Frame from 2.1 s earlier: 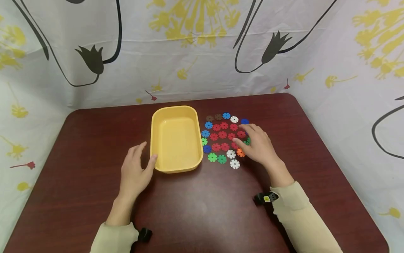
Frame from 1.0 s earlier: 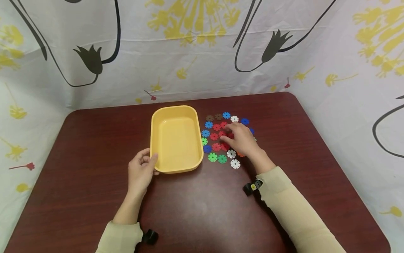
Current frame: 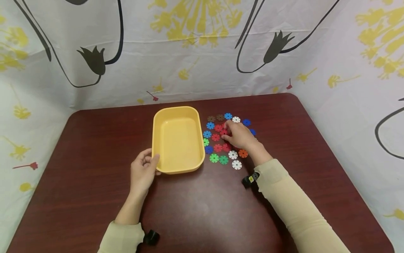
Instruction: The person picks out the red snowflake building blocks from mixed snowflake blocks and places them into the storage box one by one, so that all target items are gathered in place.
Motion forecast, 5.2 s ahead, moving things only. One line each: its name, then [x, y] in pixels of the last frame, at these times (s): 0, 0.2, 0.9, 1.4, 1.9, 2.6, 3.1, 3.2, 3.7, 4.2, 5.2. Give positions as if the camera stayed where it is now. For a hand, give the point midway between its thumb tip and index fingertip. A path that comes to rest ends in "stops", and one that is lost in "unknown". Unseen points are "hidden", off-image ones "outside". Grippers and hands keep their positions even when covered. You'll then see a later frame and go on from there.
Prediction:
red snowflake block: [224, 133] [224, 132] [220, 128] [211, 118] [193, 122] [181, 124] [173, 125] [172, 125] [170, 132] stops
right hand: [227, 134] [225, 133] [222, 129] [213, 119] [194, 123] [183, 125] [175, 126] [174, 127] [173, 134] [172, 127] [186, 125]

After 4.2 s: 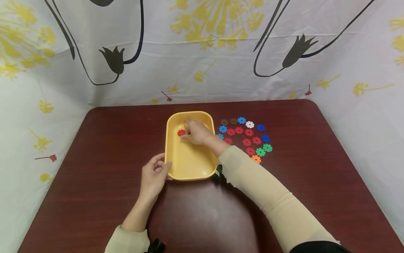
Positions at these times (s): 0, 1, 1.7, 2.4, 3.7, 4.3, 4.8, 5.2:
right hand: [185, 128] [199, 128] [223, 126] [233, 144] stops

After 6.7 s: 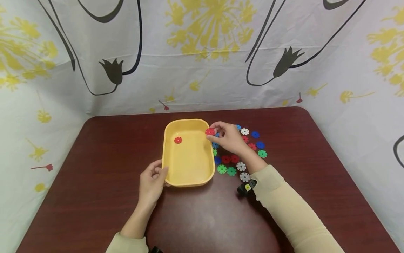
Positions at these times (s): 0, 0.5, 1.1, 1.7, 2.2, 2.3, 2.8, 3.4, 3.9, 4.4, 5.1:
red snowflake block: [210, 131] [197, 133] [185, 137] [180, 141] [181, 144] [182, 144] [178, 148] stops
right hand: [212, 133] [199, 135] [187, 140] [182, 143] [182, 148] [183, 148] [184, 145] [190, 132] [206, 130] [217, 134] [228, 155]

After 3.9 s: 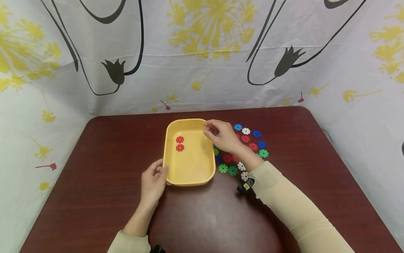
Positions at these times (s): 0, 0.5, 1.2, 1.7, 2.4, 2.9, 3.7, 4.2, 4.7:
red snowflake block: [227, 159] [227, 159] [228, 159] [227, 152] [228, 152] [229, 148] stops
right hand: [207, 129] [219, 134] [229, 154] [230, 152] [231, 154] [231, 151] stops

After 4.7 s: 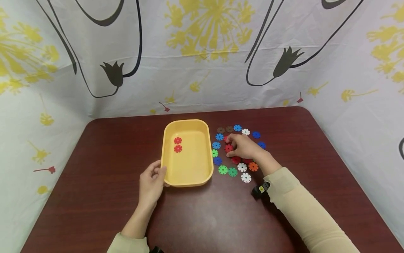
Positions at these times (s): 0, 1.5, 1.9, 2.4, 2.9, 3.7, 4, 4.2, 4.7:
red snowflake block: [229, 148] [210, 134] [200, 138] [190, 142] [186, 144] [179, 150] [179, 154] stops
right hand: [230, 150] [211, 136] [201, 140] [192, 145] [187, 148] [179, 152] [180, 157] stops

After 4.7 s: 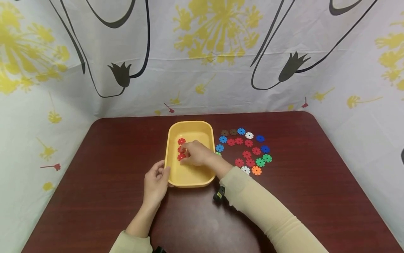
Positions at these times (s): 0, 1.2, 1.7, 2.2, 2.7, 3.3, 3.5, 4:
right hand: [184, 158] [206, 144] [220, 144] [230, 149] [238, 156] [237, 159] stops

